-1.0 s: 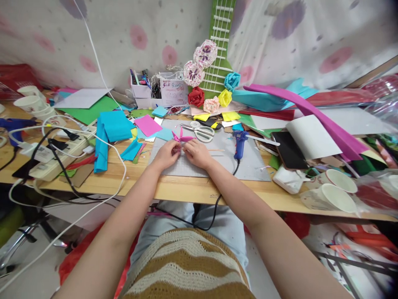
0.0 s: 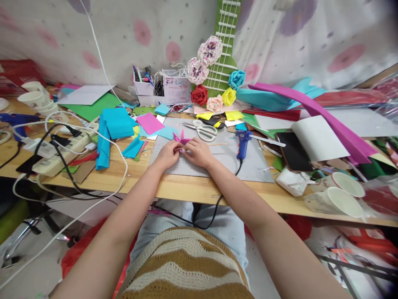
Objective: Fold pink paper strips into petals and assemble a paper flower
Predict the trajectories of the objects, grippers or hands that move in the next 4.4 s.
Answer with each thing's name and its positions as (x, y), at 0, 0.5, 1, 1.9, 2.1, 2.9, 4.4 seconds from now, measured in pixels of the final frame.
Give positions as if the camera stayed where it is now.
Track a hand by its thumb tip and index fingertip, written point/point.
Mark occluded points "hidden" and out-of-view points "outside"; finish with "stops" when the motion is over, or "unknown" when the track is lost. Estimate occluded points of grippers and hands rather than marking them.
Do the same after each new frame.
left hand: (177, 151)/(183, 149) (182, 149)/(184, 143) (182, 149)/(185, 145) (180, 146)/(184, 145) (180, 146)/(184, 145) (179, 145)/(184, 142) (182, 143)/(185, 139)
right hand: (183, 152)/(184, 152) (186, 148)/(186, 150) (187, 148)/(188, 150) (187, 147)/(188, 149) (186, 147)/(187, 148) (184, 144)/(184, 145) (186, 143)/(185, 142)

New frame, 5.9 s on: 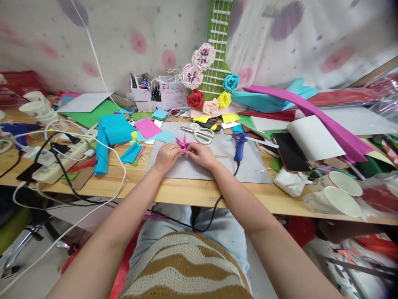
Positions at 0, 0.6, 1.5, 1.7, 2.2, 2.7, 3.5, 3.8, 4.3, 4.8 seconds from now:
thin wooden skewer: (216, 156) (217, 155) (214, 151) (214, 152) (214, 151) (213, 151) (212, 150) (213, 146) (214, 146) (212, 149)
left hand: (183, 152)/(183, 152) (185, 153)/(184, 151) (182, 151)/(181, 151) (182, 150)/(181, 151) (182, 151)/(180, 153) (181, 152)/(180, 152) (180, 153)/(182, 147) (177, 155)/(184, 148) (182, 150)/(183, 151) (175, 148)/(179, 143)

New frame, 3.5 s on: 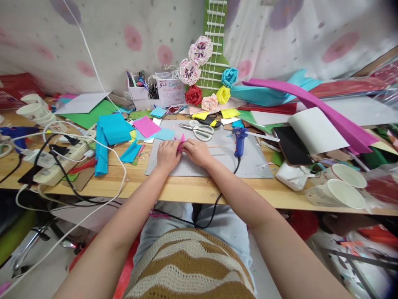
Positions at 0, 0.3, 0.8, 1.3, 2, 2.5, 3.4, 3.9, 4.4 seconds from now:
right hand: (182, 149)/(181, 150) (184, 147)/(183, 148) (185, 148)/(184, 150) (186, 147)/(184, 149) (186, 147)/(184, 148) (187, 148)/(186, 149) (188, 146)/(188, 148) (187, 142)/(187, 144) (190, 146)/(190, 147)

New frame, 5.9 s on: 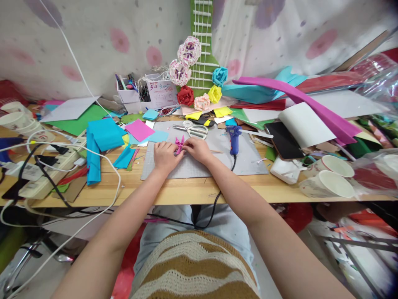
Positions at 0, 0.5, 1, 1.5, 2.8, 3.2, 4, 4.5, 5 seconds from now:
left hand: (184, 150)/(179, 150) (178, 149)/(177, 153) (177, 149)/(172, 146) (178, 151)/(174, 152) (177, 150)/(173, 151) (176, 148)/(173, 149) (177, 147)/(174, 148) stops

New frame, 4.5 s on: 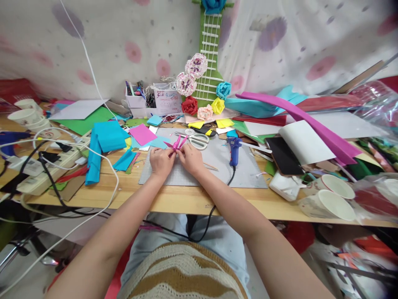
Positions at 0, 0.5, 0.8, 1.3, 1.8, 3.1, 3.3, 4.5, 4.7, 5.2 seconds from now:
left hand: (175, 151)/(175, 154) (176, 151)/(176, 155) (177, 152)/(176, 156) (178, 152)/(177, 155) (173, 151)/(172, 154) (174, 159)/(176, 150) (176, 159)/(177, 148) (177, 159)/(178, 145) (175, 159)/(176, 146) (178, 159)/(179, 148)

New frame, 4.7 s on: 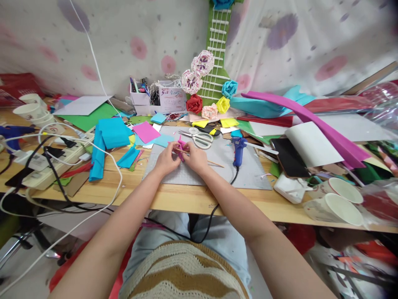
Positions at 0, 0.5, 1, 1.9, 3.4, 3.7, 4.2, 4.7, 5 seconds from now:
left hand: (179, 157)/(180, 145) (182, 157)/(183, 147) (183, 158)/(183, 146) (176, 155)/(179, 146) (184, 161)/(182, 143) (183, 162)/(186, 145) (185, 162)/(187, 155) (190, 161)/(187, 156) (181, 155)/(184, 150)
right hand: (182, 152)/(183, 148) (184, 152)/(185, 148) (184, 152)/(185, 148) (188, 150)/(188, 147) (190, 150)/(188, 148) (189, 153)/(187, 148) (188, 154)/(188, 152) (191, 154)/(191, 150) (193, 153)/(192, 148)

